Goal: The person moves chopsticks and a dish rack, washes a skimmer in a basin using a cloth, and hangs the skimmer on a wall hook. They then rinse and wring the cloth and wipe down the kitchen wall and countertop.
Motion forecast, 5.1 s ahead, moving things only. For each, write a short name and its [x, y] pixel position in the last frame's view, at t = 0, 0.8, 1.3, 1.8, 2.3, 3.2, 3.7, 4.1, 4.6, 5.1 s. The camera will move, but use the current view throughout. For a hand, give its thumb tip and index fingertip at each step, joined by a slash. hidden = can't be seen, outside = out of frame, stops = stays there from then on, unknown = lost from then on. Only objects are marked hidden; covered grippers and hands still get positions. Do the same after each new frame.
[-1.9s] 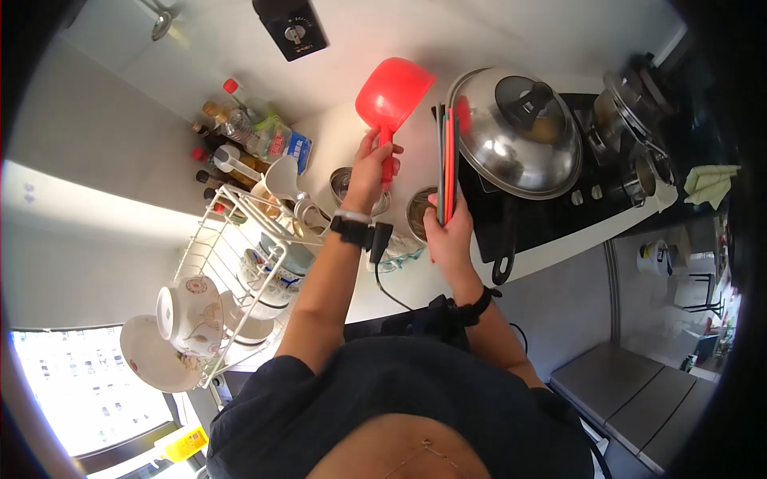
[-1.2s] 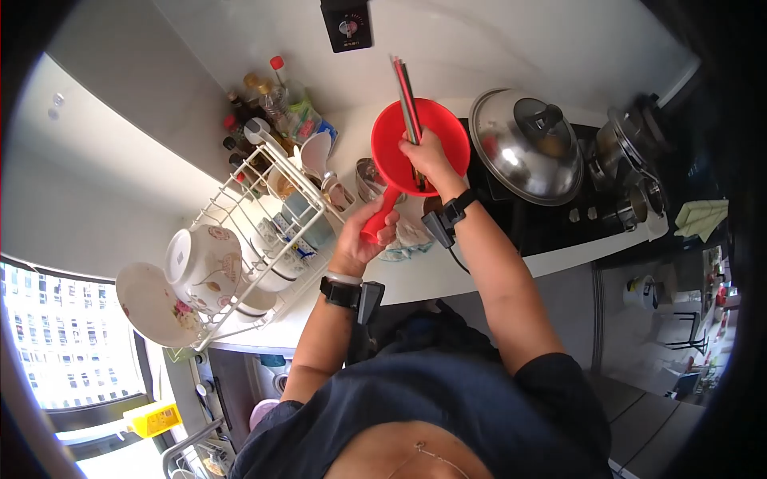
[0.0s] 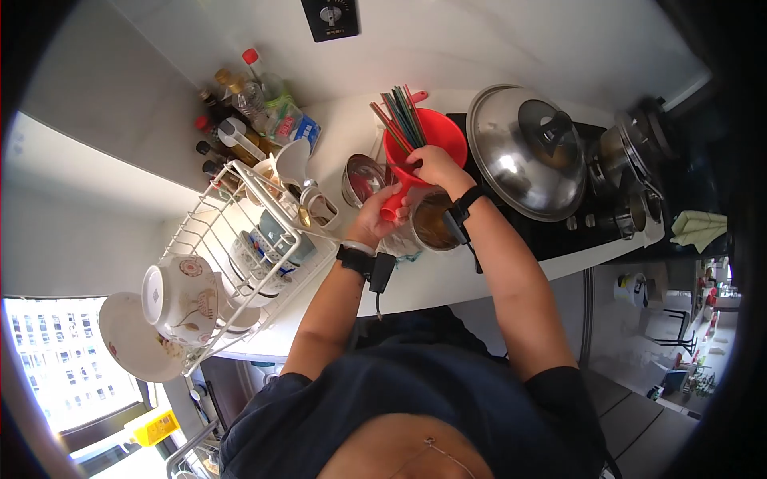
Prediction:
white wire dish rack with dishes: [228, 263] [228, 263] [228, 263] [234, 270] [233, 268] [243, 258] [263, 227] [253, 238] stops
white and blue dishcloth: [401, 245] [401, 245] [401, 245] [401, 245] [401, 245] [401, 245] [401, 245] [401, 245] [365, 271] [248, 372]
left hand: [397, 184]/[404, 190] [387, 214]/[385, 208] [338, 267]/[344, 259] [241, 357]/[254, 355] [208, 355]/[211, 337] [219, 361]/[231, 345] [230, 361]/[239, 345] [215, 363]/[216, 351] [216, 391]/[216, 382] [212, 425]/[213, 418]
right hand: [416, 170]/[409, 160] [379, 150]/[380, 150] [347, 216]/[348, 196] [314, 233]/[319, 217] [317, 226]/[319, 222] [324, 193]/[330, 188] [329, 182]/[338, 175] [351, 252]/[358, 233] [339, 294]/[346, 279] [213, 393]/[238, 391]

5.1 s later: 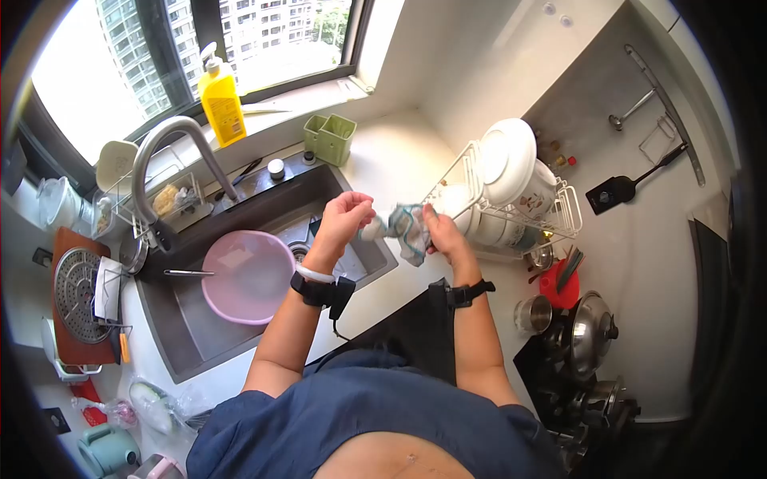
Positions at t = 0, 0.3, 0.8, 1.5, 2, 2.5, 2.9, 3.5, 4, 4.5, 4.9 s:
white and blue dishcloth: [405, 230] [386, 240] [381, 267] [329, 250] [218, 328] [244, 293] [265, 273] [241, 271] [201, 271] [243, 281] [250, 276]
steel perforated skimmer: [206, 274] [206, 274] [206, 274] [206, 274] [206, 274] [206, 274] [206, 274] [207, 271] [186, 265] [222, 284] [227, 289]
left hand: [369, 203]/[371, 203] [347, 214]/[347, 211] [366, 246]/[366, 246] [304, 234]/[305, 235] [193, 321]/[193, 320] [207, 285]/[214, 283] [175, 274]/[171, 275] [162, 269]/[164, 266] [172, 261]/[169, 256] [191, 288]/[185, 285] [203, 306]/[202, 305]
right hand: [425, 203]/[418, 228] [396, 202]/[393, 229] [377, 234]/[374, 246] [340, 231]/[339, 235] [279, 260]/[282, 264] [230, 280]/[229, 281] [256, 277]/[264, 255] [236, 275]/[235, 268] [205, 269]/[190, 258] [243, 276]/[238, 274] [252, 287]/[247, 282]

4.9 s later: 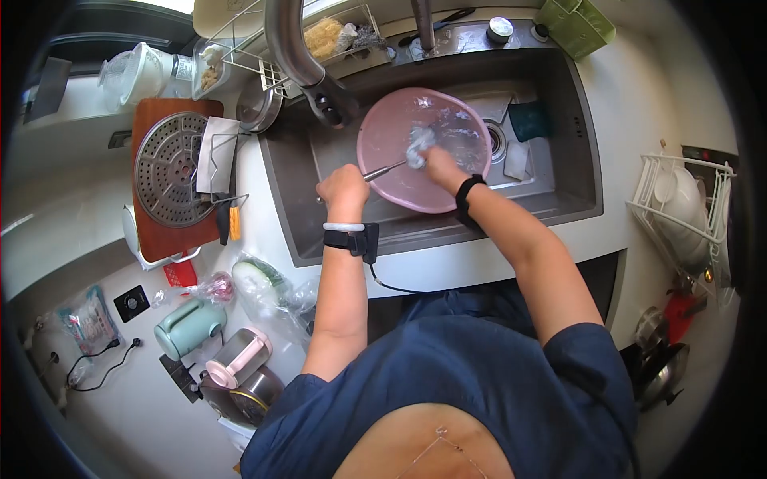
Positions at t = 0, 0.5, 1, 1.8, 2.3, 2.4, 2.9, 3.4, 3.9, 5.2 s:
white and blue dishcloth: [419, 145] [397, 166] [426, 133] [394, 133] [411, 129] [411, 122] [396, 139] [431, 123] [426, 146] [422, 136]
steel perforated skimmer: [395, 165] [391, 177] [372, 167] [380, 187] [389, 193] [384, 191] [374, 180] [376, 170] [373, 163] [389, 156]
left hand: [359, 186]/[356, 182] [373, 193]/[367, 187] [338, 207]/[331, 198] [350, 228]/[344, 221] [348, 237]/[343, 227] [344, 232]/[341, 222] [330, 222]/[330, 208] [329, 213]/[327, 202] [328, 203]/[327, 194] [347, 209]/[347, 194]
right hand: [424, 164]/[418, 156] [406, 182]/[407, 176] [438, 134]/[432, 123] [395, 150]/[392, 144] [422, 127]/[421, 122] [417, 134]/[413, 129] [404, 147]/[390, 130] [428, 117]/[439, 109] [433, 143]/[433, 146] [433, 134]/[426, 139]

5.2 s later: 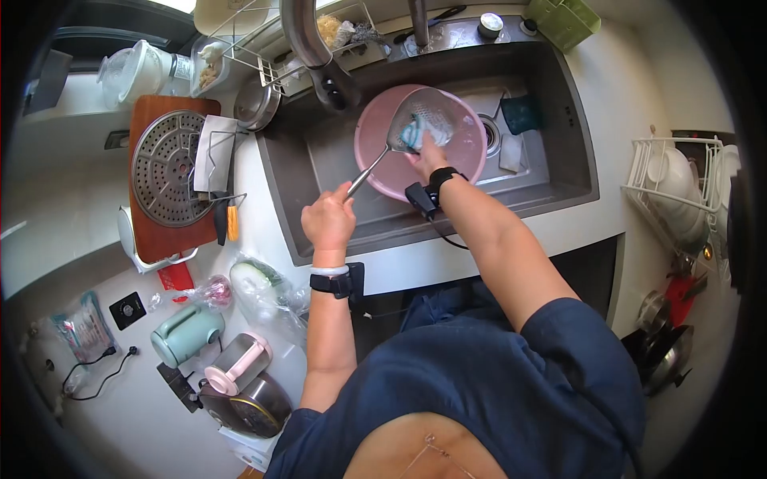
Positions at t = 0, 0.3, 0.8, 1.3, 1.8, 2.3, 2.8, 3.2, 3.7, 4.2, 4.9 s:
white and blue dishcloth: [418, 132] [392, 143] [419, 135] [432, 128] [413, 125] [424, 144] [390, 151] [410, 133] [400, 161] [390, 160] [395, 151]
steel perforated skimmer: [388, 148] [384, 165] [382, 156] [384, 161] [398, 168] [380, 170] [382, 171] [390, 173] stops
left hand: [348, 201]/[347, 187] [356, 210]/[354, 195] [345, 210]/[344, 195] [342, 214]/[342, 199] [354, 212]/[353, 199] [338, 211]/[337, 198] [342, 207]/[341, 195] [344, 218]/[342, 208] stops
right hand: [429, 129]/[422, 135] [396, 141]/[395, 144] [428, 126]/[438, 131] [431, 114]/[437, 95] [417, 132]/[419, 118] [434, 156]/[423, 157] [398, 163]/[384, 157] [426, 140]/[425, 137] [415, 166]/[407, 165] [401, 167]/[398, 166] [401, 158]/[388, 149]

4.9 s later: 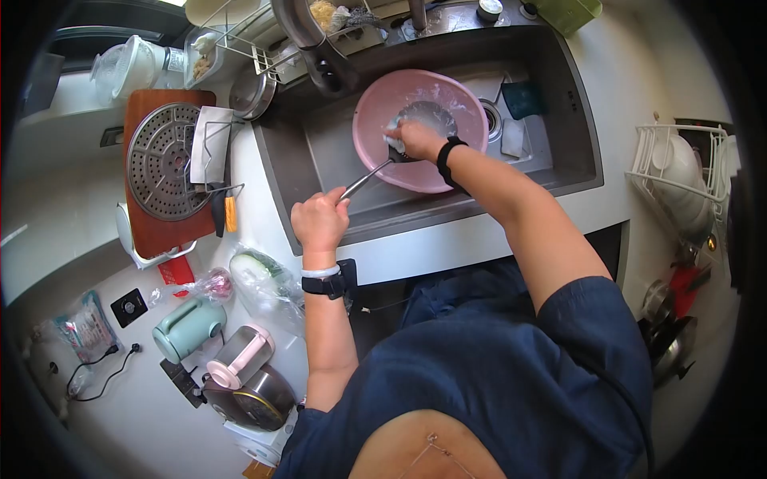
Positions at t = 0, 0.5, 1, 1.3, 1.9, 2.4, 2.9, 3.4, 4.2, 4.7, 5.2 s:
white and blue dishcloth: [394, 137] [391, 139] [410, 110] [388, 132] [424, 130] [419, 109] [434, 124] [392, 113] [408, 116] [416, 112] [413, 110]
steel perforated skimmer: [388, 162] [382, 162] [396, 161] [389, 161] [395, 167] [389, 157] [378, 155] [387, 145] [385, 141] [393, 139] [391, 132]
left hand: [344, 202]/[342, 193] [339, 199]/[336, 190] [346, 199]/[344, 189] [337, 195]/[333, 187] [336, 199]/[326, 187] [387, 167]/[380, 161] [373, 153]/[372, 156] [392, 151]/[389, 145] [381, 149]/[390, 144] [389, 148]/[396, 145] [392, 136]/[391, 148]
right hand: [401, 144]/[387, 135] [401, 148]/[393, 142] [420, 117]/[416, 112] [401, 154]/[390, 142] [444, 136]/[435, 134] [434, 128]/[421, 105] [433, 129]/[436, 119] [398, 115]/[398, 104] [404, 128]/[401, 117] [416, 120]/[408, 104] [407, 120]/[412, 99]

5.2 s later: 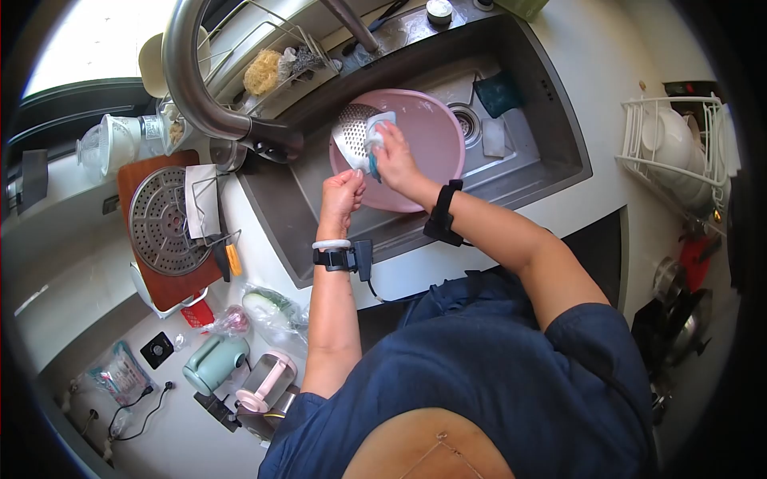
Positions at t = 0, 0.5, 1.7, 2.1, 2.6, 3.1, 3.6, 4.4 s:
white and blue dishcloth: [379, 138] [409, 141] [413, 130] [409, 159] [416, 139] [375, 135] [401, 143] [401, 169]
steel perforated skimmer: [360, 166] [363, 194] [371, 188] [378, 180] [382, 184] [384, 185] [372, 185] [369, 197]
left hand: [361, 170]/[362, 183] [359, 197]/[353, 212] [371, 196]/[373, 201] [377, 177]/[381, 186] [382, 189]/[382, 202] [381, 186]/[383, 196] [373, 190]/[376, 193] [366, 206]/[370, 213]
right hand: [374, 149]/[376, 127] [403, 124]/[393, 135] [391, 109]/[388, 121] [417, 135]/[401, 150] [407, 113]/[399, 124] [372, 155]/[369, 148] [396, 138]/[398, 136] [402, 166]/[405, 166]

